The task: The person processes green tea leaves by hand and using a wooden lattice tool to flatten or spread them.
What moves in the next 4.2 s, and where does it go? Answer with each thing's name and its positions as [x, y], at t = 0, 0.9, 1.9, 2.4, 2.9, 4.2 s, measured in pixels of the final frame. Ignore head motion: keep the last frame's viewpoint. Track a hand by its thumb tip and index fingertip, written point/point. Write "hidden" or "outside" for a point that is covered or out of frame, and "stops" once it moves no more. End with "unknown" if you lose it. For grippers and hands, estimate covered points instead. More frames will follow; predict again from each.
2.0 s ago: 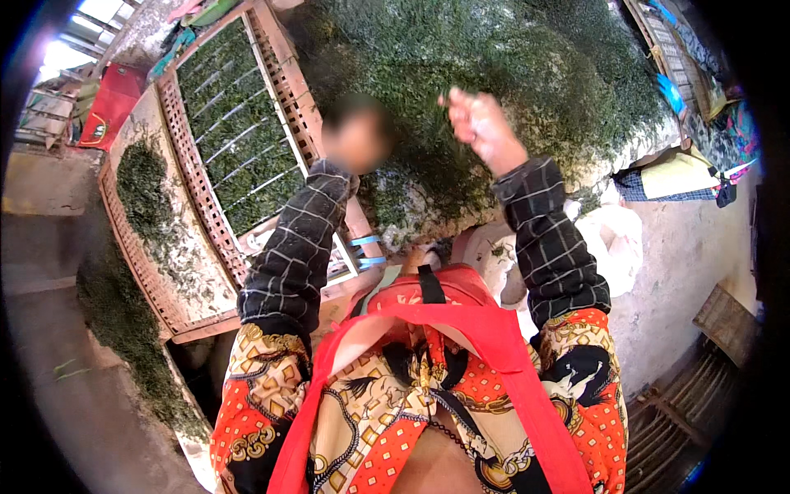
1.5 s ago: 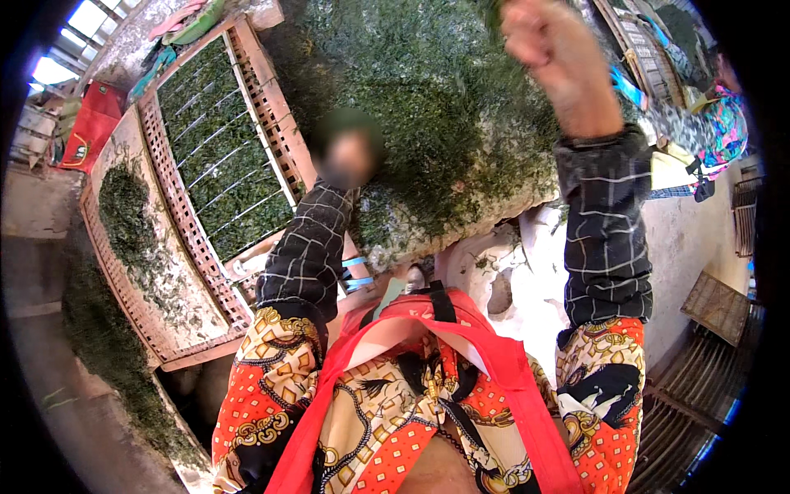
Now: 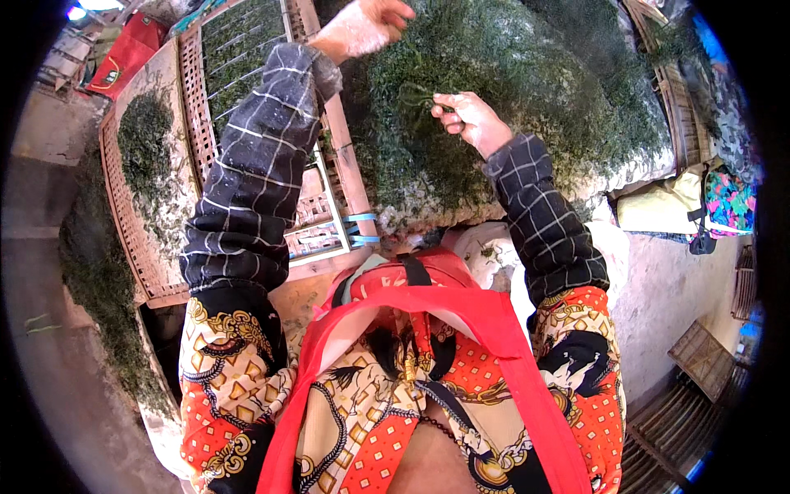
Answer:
bunch of green tea leaves: [420, 101] [411, 118] [259, 219] [275, 218] [310, 209] [303, 213]
left hand: [397, 40]/[414, 16] [400, 120]/[431, 121] [226, 210]/[233, 206] [238, 226]/[234, 217] [292, 237]/[291, 210] [303, 249]/[302, 212]
right hand: [438, 91]/[438, 96] [418, 75]/[412, 90] [274, 220]/[295, 215] [295, 213]/[318, 215] [348, 196]/[356, 189] [492, 164]/[500, 152]

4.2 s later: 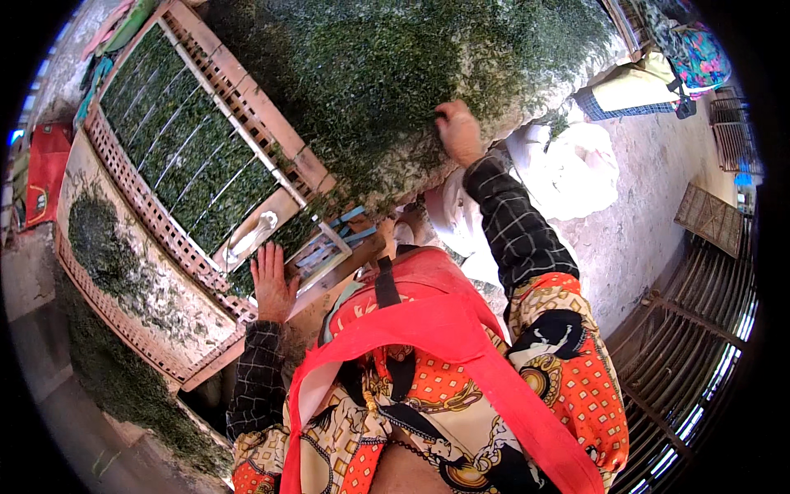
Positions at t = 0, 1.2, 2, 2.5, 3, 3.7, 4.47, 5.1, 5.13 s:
left hand: [294, 279]/[277, 247] [292, 289]/[272, 260] [290, 274]/[280, 247] [270, 248]/[260, 236] [266, 262]/[258, 254] [256, 277]/[249, 269] [237, 281]/[230, 269] [252, 283]/[234, 271] [257, 281]/[238, 269]
right hand: [439, 120]/[443, 106] [518, 54]/[532, 50] [467, 74]/[467, 58] [278, 258]/[251, 236] [292, 240]/[286, 231] [280, 277]/[269, 267] [270, 293]/[254, 276] stops

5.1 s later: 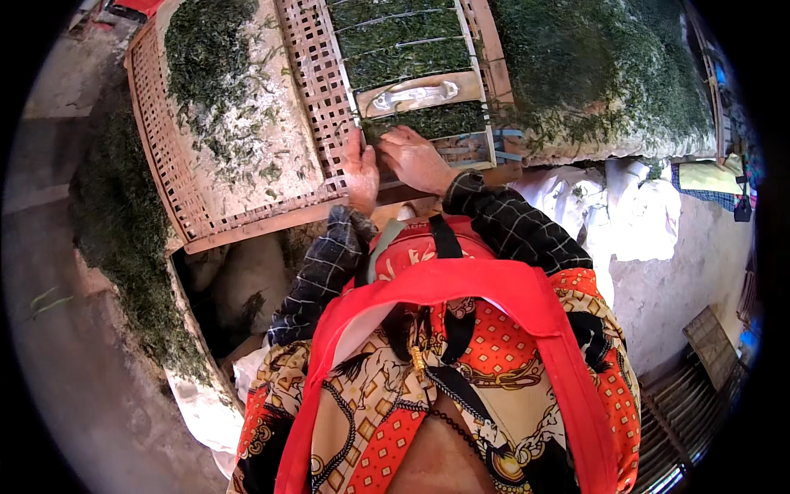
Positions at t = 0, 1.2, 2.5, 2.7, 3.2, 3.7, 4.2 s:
left hand: [372, 151]/[357, 130] [394, 166]/[393, 135] [472, 150]/[474, 133] [464, 148]/[470, 118] [440, 133]/[447, 116] [387, 152]/[388, 123] [369, 172]/[362, 166]
right hand: [388, 161]/[382, 146] [504, 104]/[505, 98] [459, 125]/[462, 105] [498, 142]/[500, 122] [484, 120]/[482, 101] [472, 113]/[470, 105] [496, 119]/[494, 114]

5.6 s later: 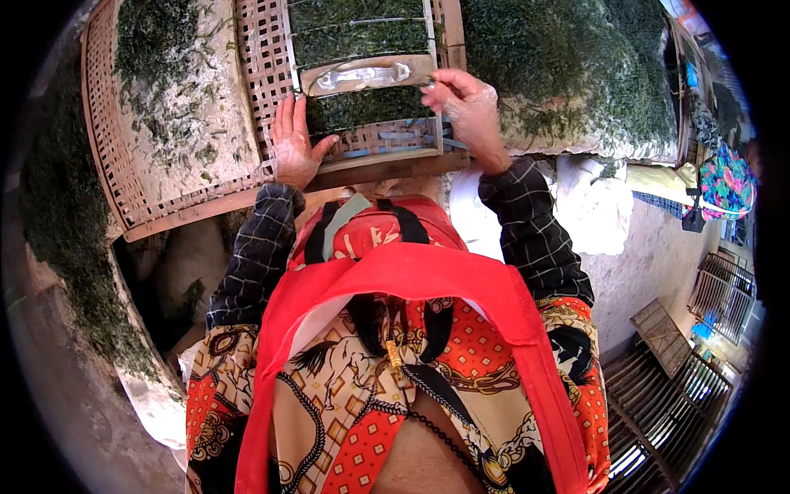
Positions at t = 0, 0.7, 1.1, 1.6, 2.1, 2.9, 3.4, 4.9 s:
wooden press block with metal handle: [365, 75] [365, 75] [365, 75] [365, 75] [365, 75] [365, 75] [365, 75] [381, 103]
left hand: [333, 136]/[303, 96] [318, 112]/[298, 93] [334, 144]/[331, 115] [309, 105]/[300, 102] [326, 140]/[326, 112] [319, 146]/[327, 108] [340, 118]/[314, 77] [336, 122]/[322, 86]
right hand: [431, 89]/[426, 76] [418, 114]/[419, 101] [343, 76]/[338, 64] [329, 73]/[329, 67] [347, 52]/[351, 49] [392, 130]/[375, 112] [385, 107]/[396, 102] [369, 112]/[364, 102]

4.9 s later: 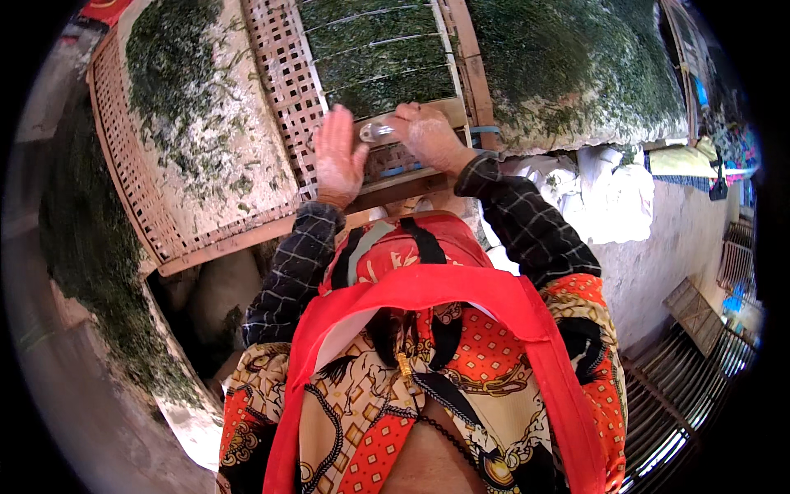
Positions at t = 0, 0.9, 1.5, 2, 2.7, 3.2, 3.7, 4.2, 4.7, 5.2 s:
wooden press block with metal handle: [407, 123] [445, 115] [471, 110] stops
bunch of green tea leaves: hidden hidden [531, 21] outside [572, 16] [599, 42] outside outside outside [564, 48]
left hand: [363, 145]/[346, 111] [563, 94]/[579, 70] [539, 16]/[540, 0] outside [557, 13]/outside [468, 37]/[460, 15] outside outside outside outside
right hand: [395, 132]/[389, 123] [489, 155]/[494, 133] [594, 140]/[597, 133] [657, 50]/[642, 37] [598, 21]/[591, 31] [597, 32]/[596, 49] [595, 30]/[591, 40] outside outside/[554, 4] [563, 32]/[561, 36]

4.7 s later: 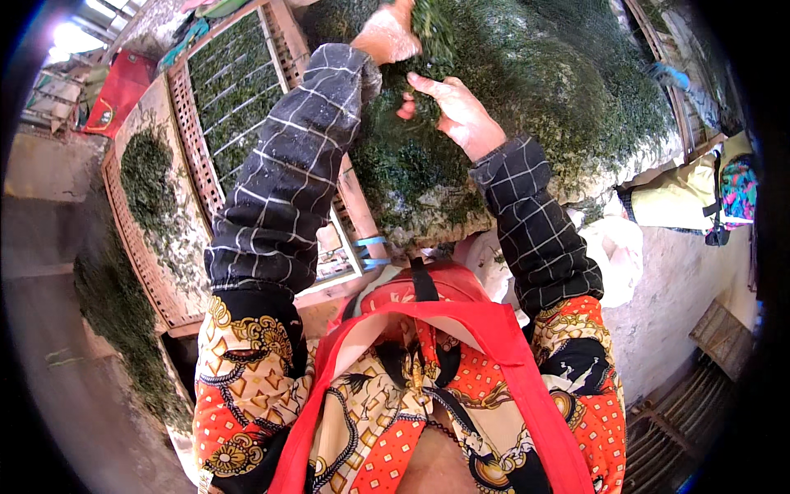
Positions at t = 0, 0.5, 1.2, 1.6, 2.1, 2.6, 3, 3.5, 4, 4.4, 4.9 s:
bunch of green tea leaves: [430, 56] [444, 127] [433, 77] [411, 142] [309, 238] [327, 244] [349, 235] [384, 223] stops
left hand: [412, 40]/[411, 6] [378, 58]/[394, 39] [430, 140]/[425, 149] [402, 142]/[439, 165] [283, 221]/[284, 220] [265, 238]/[266, 236] [335, 264]/[334, 241] [354, 257]/[359, 231] [365, 264]/[368, 239] [383, 256]/[384, 225] [377, 260]/[376, 231]
right hand: [417, 68]/[412, 80] [444, 106]/[444, 110] [463, 22]/[470, 38] [420, 101]/[415, 107] [332, 249]/[340, 230] [359, 246]/[369, 231] [367, 238]/[384, 239] [421, 214]/[422, 205] [436, 197]/[438, 188] [457, 165]/[454, 154] [510, 172]/[514, 162]

